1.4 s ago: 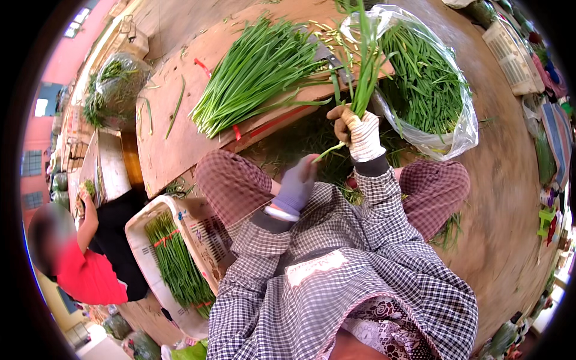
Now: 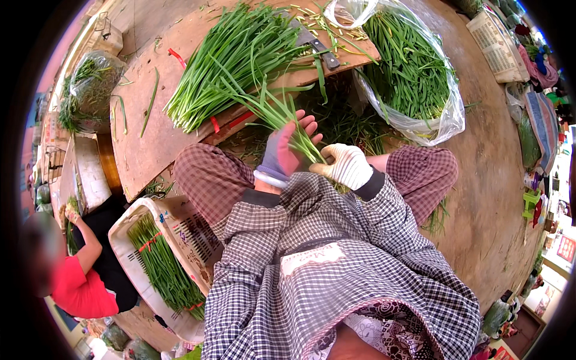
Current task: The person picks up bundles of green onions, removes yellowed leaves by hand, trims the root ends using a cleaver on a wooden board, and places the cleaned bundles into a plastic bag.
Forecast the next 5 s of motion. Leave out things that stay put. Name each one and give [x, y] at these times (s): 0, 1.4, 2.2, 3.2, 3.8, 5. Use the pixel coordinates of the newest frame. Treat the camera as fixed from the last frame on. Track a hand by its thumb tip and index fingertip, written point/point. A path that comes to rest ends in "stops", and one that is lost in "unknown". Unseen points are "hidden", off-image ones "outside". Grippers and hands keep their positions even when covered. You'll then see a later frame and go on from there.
small bunch of green onions: [281, 119] [280, 121] [277, 117] [210, 72] hidden hidden
left hand: [291, 120]/[302, 113] [282, 121]/[296, 113] [299, 141]/[304, 130] [180, 103]/[178, 98] [184, 107]/[170, 83] [371, 96]/[374, 98]
right hand: [313, 170]/[323, 158] [342, 176]/[349, 174] [300, 164]/[311, 166] [301, 166]/[302, 163] [331, 146]/[333, 144] [394, 121]/[395, 124]

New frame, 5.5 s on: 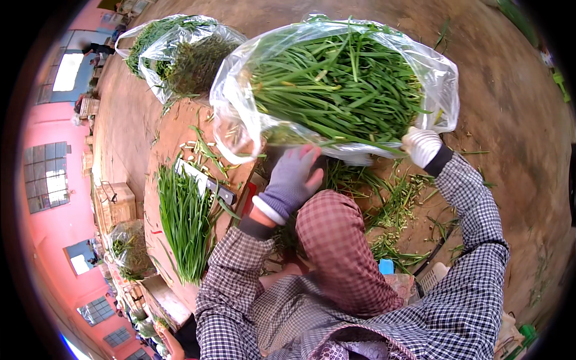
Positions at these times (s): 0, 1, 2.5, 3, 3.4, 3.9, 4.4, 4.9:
large bunch of green onions: hidden hidden hidden hidden hidden [318, 122] [323, 103] [315, 118]
left hand: [320, 172]/[320, 147] [243, 64]/[237, 46] [276, 190]/[274, 166] [293, 168]/[290, 147] [272, 147]/[265, 129] [250, 144]/[242, 129] [279, 132]/[251, 110] [273, 82]/[284, 80]
right hand: [408, 146]/[412, 147] [414, 154]/[419, 148] [283, 141]/[284, 130] [286, 189]/[284, 184] [295, 154]/[291, 140] [297, 130]/[281, 101] [328, 109]/[325, 71] [312, 123]/[312, 63]

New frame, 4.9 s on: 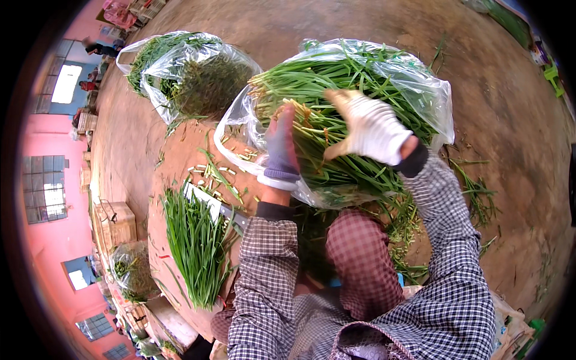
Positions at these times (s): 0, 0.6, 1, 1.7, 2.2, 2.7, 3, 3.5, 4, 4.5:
large bunch of green onions: [333, 144] [348, 140] [347, 141] [353, 146] [481, 71] [448, 218] [325, 273] [247, 306] [227, 342] [248, 305]
pile of trimmed green onions: [195, 245] [195, 245] [195, 245] [195, 245] [195, 245] [195, 245] [195, 245] [179, 266] [178, 268] [187, 249]
left hand: [289, 107]/[298, 104] [307, 130]/[305, 115] [316, 124]/[315, 116] [326, 129]/[328, 123] [339, 148]/[340, 135] [244, 267]/[237, 256] [225, 261]/[217, 255] [206, 268]/[199, 262] [190, 259]/[189, 255] [188, 252]/[183, 244]
right hand: [331, 149]/[331, 88] [325, 128]/[319, 85] [323, 133]/[317, 91] [328, 135]/[318, 95] unknown

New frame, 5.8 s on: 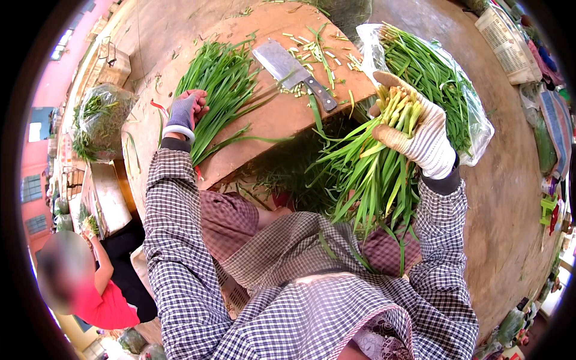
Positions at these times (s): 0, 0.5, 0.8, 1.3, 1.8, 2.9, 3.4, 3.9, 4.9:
large bunch of green onions: [378, 153] [355, 169] [324, 175] [249, 130] [264, 121] [264, 123] [267, 123] [267, 122] [266, 133]
cleaver: [292, 72] [292, 72] [292, 72] [292, 71] [295, 76] [310, 83] [313, 83] [292, 108] [304, 100]
left hand: [202, 91]/[203, 92] [291, 146]/[292, 81] [331, 205]/[329, 159] [262, 143]/[254, 121] [271, 137]/[255, 100] [272, 140]/[249, 90] [275, 139]/[253, 93] [279, 132]/[253, 88] [264, 103]/[263, 97]
right hand: [378, 130]/[382, 77] [342, 149]/[340, 77] [310, 117]/[319, 71] [317, 95]/[331, 80] [334, 96]/[337, 90] [336, 115]/[336, 105] [335, 115]/[338, 106] [317, 148]/[326, 138] [322, 131]/[328, 120]

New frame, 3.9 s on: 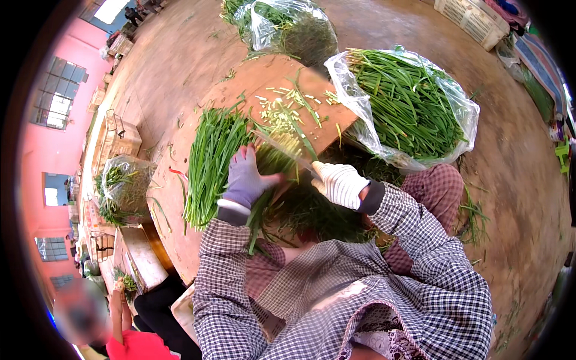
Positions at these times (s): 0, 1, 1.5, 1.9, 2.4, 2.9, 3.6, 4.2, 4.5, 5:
large bunch of green onions: [268, 171] [271, 180] [276, 175] [277, 176] [276, 174] [278, 173] [280, 171] [269, 181] [270, 183] [260, 183]
cleaver: [288, 153] [292, 142] [296, 133] [290, 137] [290, 138] [297, 155] [290, 148] [295, 129] [306, 91] [306, 98]
left hand: [280, 177]/[249, 144] [262, 155]/[260, 149] [264, 149]/[261, 145] [269, 147]/[261, 144] [288, 174]/[261, 141] [289, 171]/[264, 143] [289, 169]/[269, 145] [279, 172]/[258, 146] [284, 185]/[255, 147] [269, 179]/[249, 145]
right hand: [314, 183]/[320, 172] [315, 167]/[318, 156] [316, 160]/[318, 147] [315, 157]/[323, 152] [313, 165]/[314, 154] [321, 180]/[332, 174] [311, 169]/[315, 166] [317, 146]/[325, 155] [319, 112]/[328, 105] [311, 145]/[315, 132]

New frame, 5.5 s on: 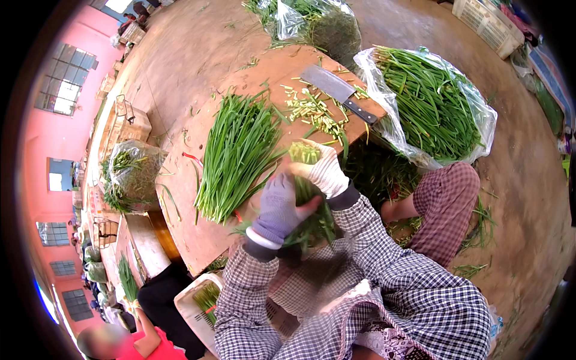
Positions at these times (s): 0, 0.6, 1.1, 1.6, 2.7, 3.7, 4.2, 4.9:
large bunch of green onions: [306, 189] [393, 152] [403, 158] [370, 149] [300, 75] [297, 251] [292, 257] [302, 271]
left hand: [315, 200]/[291, 161] [371, 247]/[368, 206] [343, 136]/[401, 111] [289, 111]/[307, 98] [321, 53]/[316, 48] [262, 280]/[262, 269] [255, 286]/[247, 273] [240, 301]/[250, 285]
right hand: [292, 165]/[296, 142] [389, 108]/[393, 80] [447, 159]/[463, 103] [438, 167]/[439, 133] [307, 123]/[315, 78] [339, 223]/[334, 204] [384, 207]/[388, 185] [328, 218]/[338, 211]

